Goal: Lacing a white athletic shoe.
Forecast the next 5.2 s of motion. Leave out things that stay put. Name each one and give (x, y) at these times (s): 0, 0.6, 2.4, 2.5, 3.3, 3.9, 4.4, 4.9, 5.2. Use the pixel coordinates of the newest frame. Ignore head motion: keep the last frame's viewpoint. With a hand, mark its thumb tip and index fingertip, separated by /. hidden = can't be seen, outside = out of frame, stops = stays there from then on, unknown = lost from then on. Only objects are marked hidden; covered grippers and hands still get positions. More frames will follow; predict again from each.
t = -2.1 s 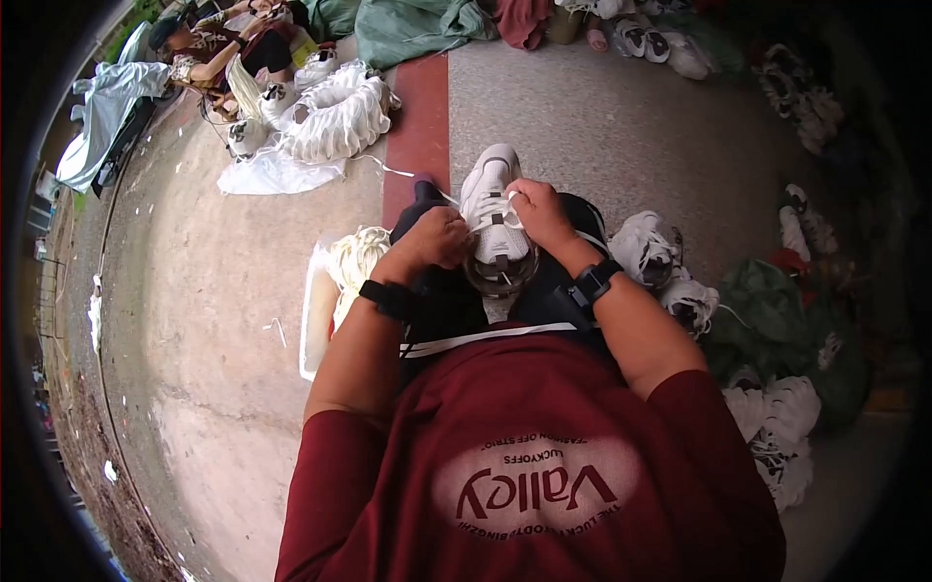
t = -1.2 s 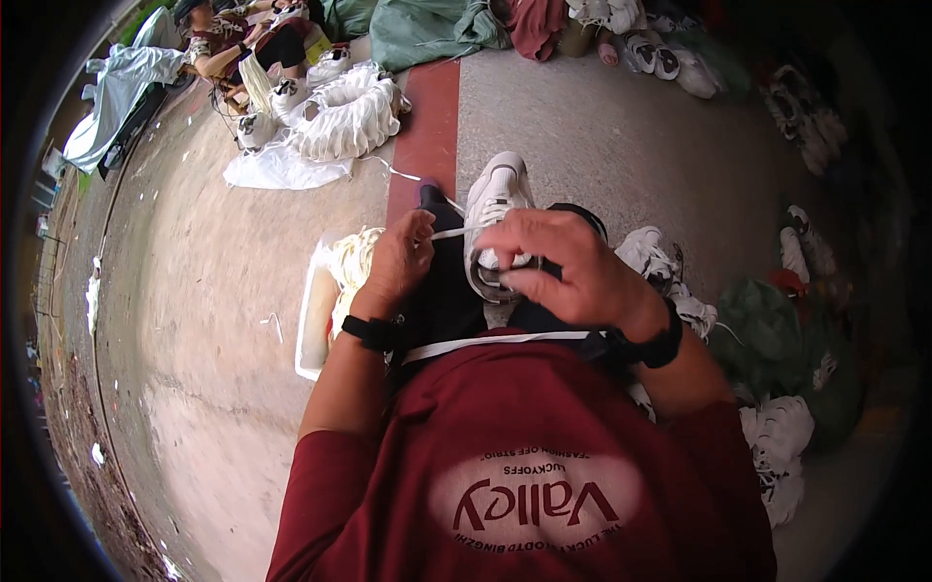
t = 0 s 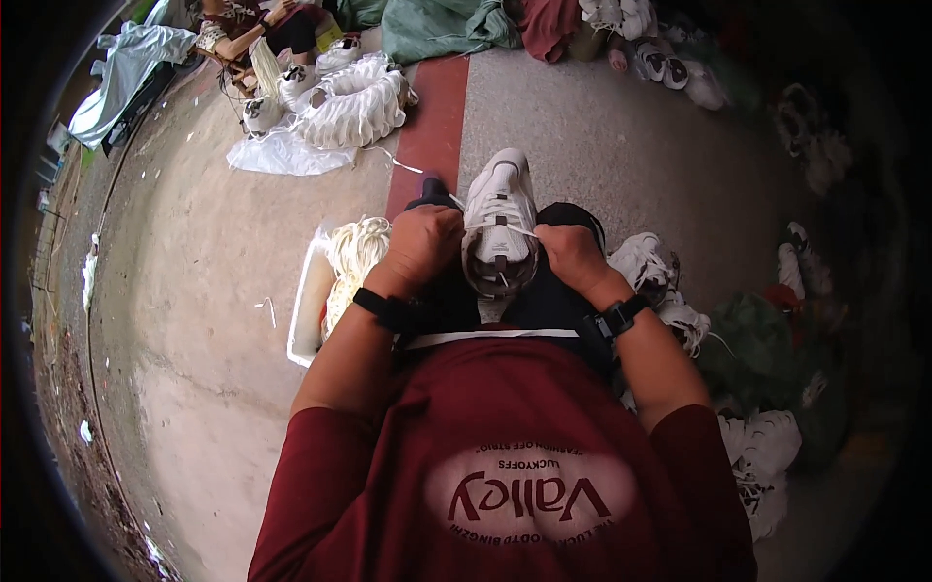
white athletic shoe upper: (499, 223) (500, 224) (503, 216) (505, 215) (504, 202) (495, 216) (493, 212) (495, 209) (499, 202)
white shoelace: (501, 221) (499, 222) (501, 212) (505, 212) (500, 205) (490, 209) (491, 207) stops
left hand: (457, 230)/(451, 230) (301, 297)/(298, 300) (483, 239)/(478, 242) (501, 234)/(500, 238) (515, 230)/(505, 232) (445, 216)/(442, 222) (472, 220)/(470, 219) (482, 233)/(475, 232) (468, 229)/(471, 225)
right hand: (545, 238)/(538, 229) (671, 271)/(671, 272) (518, 227)/(528, 227) (521, 235)/(526, 227) (529, 231)/(531, 227) (489, 232)/(488, 232) (498, 238)/(491, 222) (492, 229)/(489, 225) (483, 230)/(483, 228)

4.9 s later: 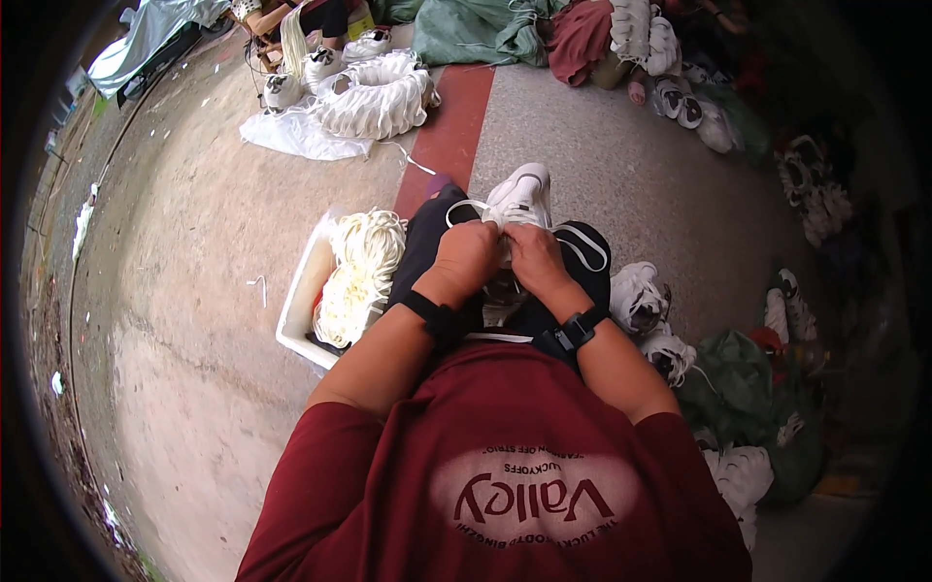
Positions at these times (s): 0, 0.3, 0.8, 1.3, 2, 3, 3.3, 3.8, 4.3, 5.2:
white athletic shoe upper: (513, 218) (517, 212) (527, 231) (520, 232) (515, 234) (519, 226) (519, 223) (520, 223) (517, 231) (517, 233)
white shoelace: (510, 214) (512, 212) (541, 236) (520, 237) (515, 236) (524, 229) (524, 226) (528, 222) (518, 232) (519, 234)
left hand: (497, 240)/(490, 238) (484, 234)/(487, 230) (516, 233)/(511, 231) (414, 233)/(411, 237) (366, 254)/(362, 255) (525, 258)/(524, 263) (526, 256)/(520, 264) (528, 251)/(519, 259) (486, 262)/(479, 262) (460, 240)/(454, 249)
right hand: (508, 237)/(505, 233) (498, 237)/(499, 235) (604, 254)/(598, 260) (620, 262)/(620, 276) (632, 291)/(633, 290) (542, 241)/(549, 249) (537, 242)/(543, 250) (534, 255)/(537, 259) (536, 254)/(540, 259) (564, 241)/(570, 250)

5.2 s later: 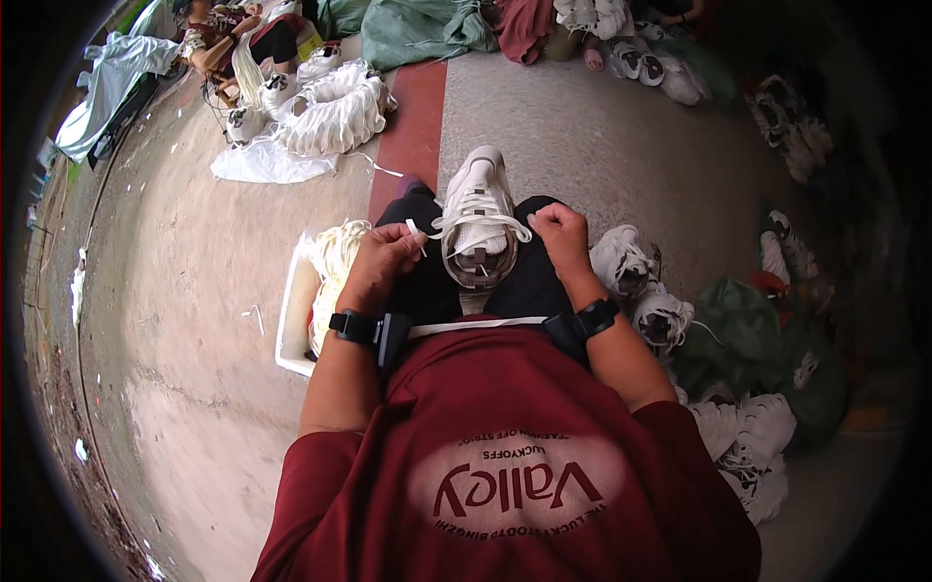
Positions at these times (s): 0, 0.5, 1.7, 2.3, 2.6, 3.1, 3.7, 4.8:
white athletic shoe upper: (479, 218) (475, 211) (477, 201) (477, 217) (479, 217) (544, 190) (487, 210) (586, 182)
white shoelace: (479, 218) (473, 207) (475, 202) (476, 214) (479, 209) (567, 149) (504, 188) (628, 151)
stack of white shoe uppers: hidden hidden hidden hidden hidden (476, 209) (503, 160) (485, 222)
left hand: (422, 235)/(418, 245) (440, 234)/(441, 232) (450, 237)/(443, 227) (446, 237)/(432, 209) (428, 224)/(422, 212) (477, 270)/(486, 252) (438, 238)/(439, 221) (476, 259)/(478, 246)
right hand: (527, 217)/(536, 225) (464, 241)/(468, 239) (461, 229)/(462, 228) (490, 282)/(491, 281) (490, 276)/(492, 269) (559, 216)/(567, 200) (500, 263)/(503, 244) (617, 205)/(630, 195)

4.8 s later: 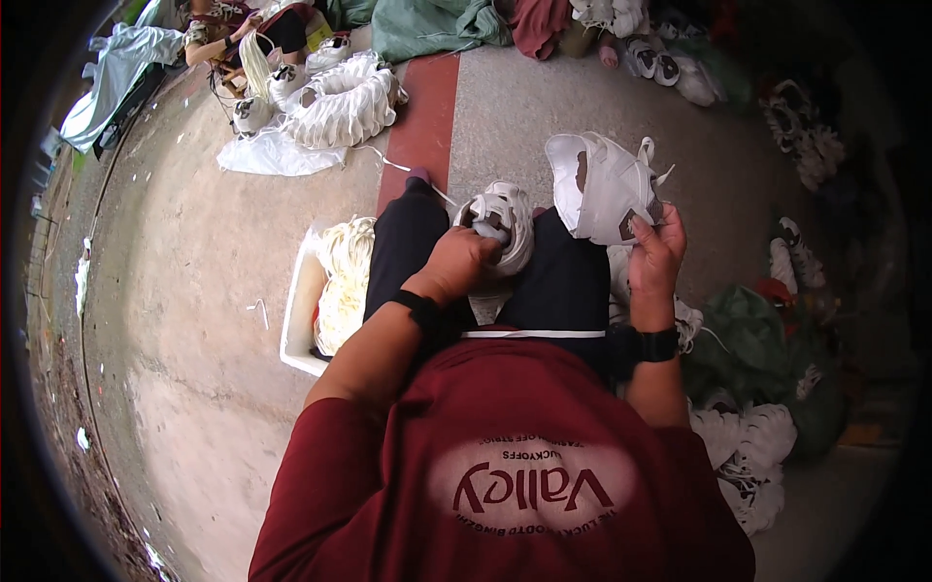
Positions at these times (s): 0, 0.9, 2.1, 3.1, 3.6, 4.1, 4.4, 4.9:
white athletic shoe upper: (604, 189) (488, 215) hidden hidden hidden hidden hidden hidden
white shoelace: (650, 160) (490, 199) hidden hidden hidden hidden hidden hidden
stack of white shoe uppers: (498, 227) (404, 149) (508, 205) (493, 197) (493, 203) (501, 204) (503, 206) (502, 213)
left hand: (487, 264)/(489, 250) (406, 212)/(381, 174) (482, 303)/(488, 269) (491, 280)/(502, 260) (482, 293)/(499, 264) (476, 293)/(495, 266) (473, 283)/(486, 271) (467, 292)/(485, 276)
right hand: (636, 216)/(649, 206) (492, 251)/(493, 243) (654, 248)/(653, 254) (618, 233)/(625, 231) (584, 218)/(588, 213) (554, 249)/(550, 248) (545, 262)/(543, 262) (548, 253)/(544, 253)

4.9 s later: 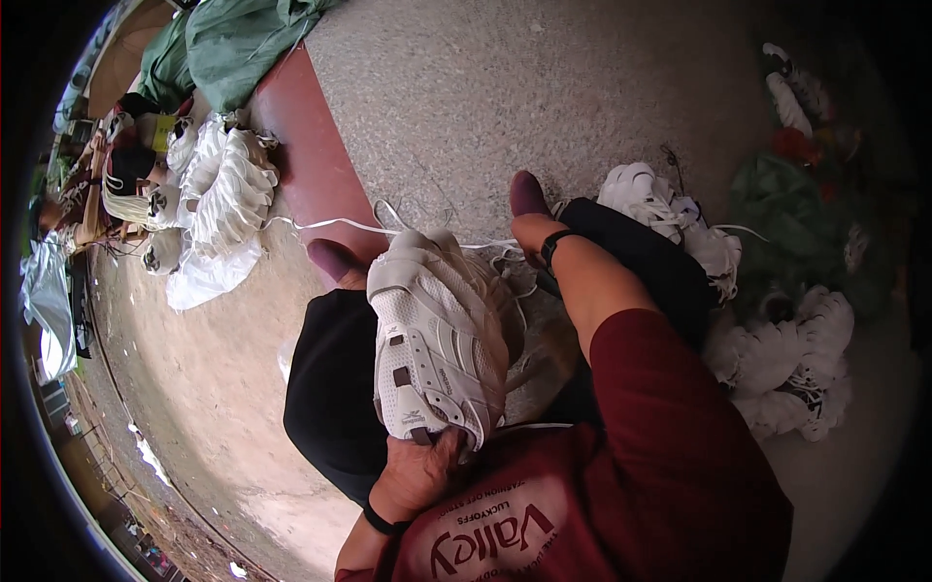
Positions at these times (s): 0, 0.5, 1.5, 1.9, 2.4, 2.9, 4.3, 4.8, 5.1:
stack of white shoe uppers: (440, 338) (434, 341) (429, 366) stops
white shoelace: (489, 244) (536, 226) hidden outside outside (440, 531) outside outside outside
left hand: (454, 444)/(462, 419) (474, 422)/(466, 403) (571, 484)/(551, 439) (381, 511)/(396, 503) (296, 495)/(317, 506) (299, 475)/(314, 483) (437, 488)/(434, 485) (387, 478)/(390, 475) (382, 477)/(384, 474)
right hand: (529, 241)/(525, 239) (577, 152)/(598, 162) unknown

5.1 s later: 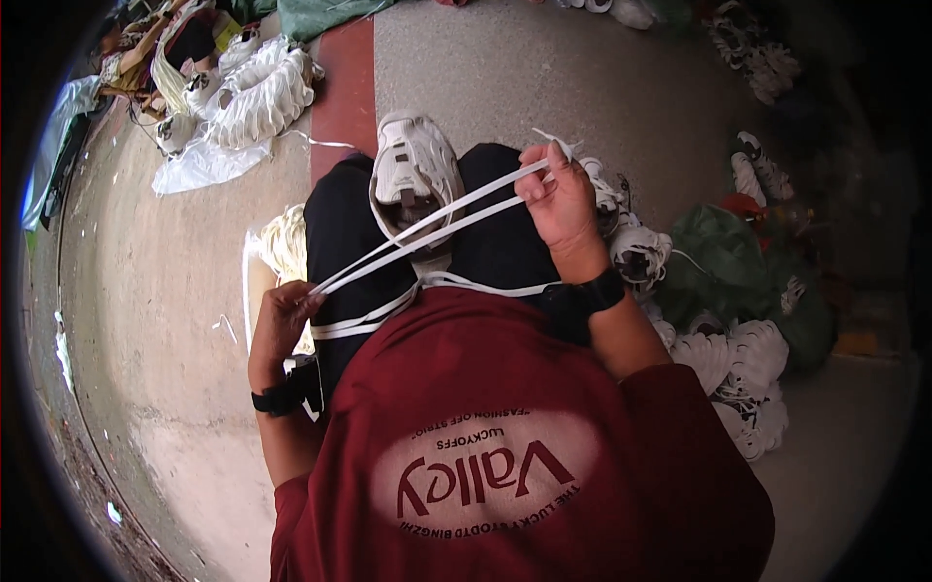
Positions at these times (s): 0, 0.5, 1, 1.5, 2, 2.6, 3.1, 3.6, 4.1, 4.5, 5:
white shoelace: (425, 233) (440, 286) (450, 280) (429, 251) (476, 202) (351, 242) (375, 237) (380, 153) (394, 149) (395, 150) (401, 151)
left hand: (321, 294)/(320, 300) (323, 315)/(317, 327) (321, 314)/(314, 328) (292, 292)/(285, 296) (476, 209)/(488, 210) (465, 199)/(458, 200) (376, 169)/(384, 174) (382, 162)/(380, 162) (389, 160)/(386, 157) (386, 158)/(381, 155) (384, 161)/(383, 164)
right hand: (561, 143)/(532, 161) (566, 238)/(561, 249) (573, 227)/(559, 240) (576, 185)/(540, 204) (486, 174)/(449, 167) (471, 196)/(459, 164) (456, 183)/(459, 167) (413, 157)/(424, 149) stops

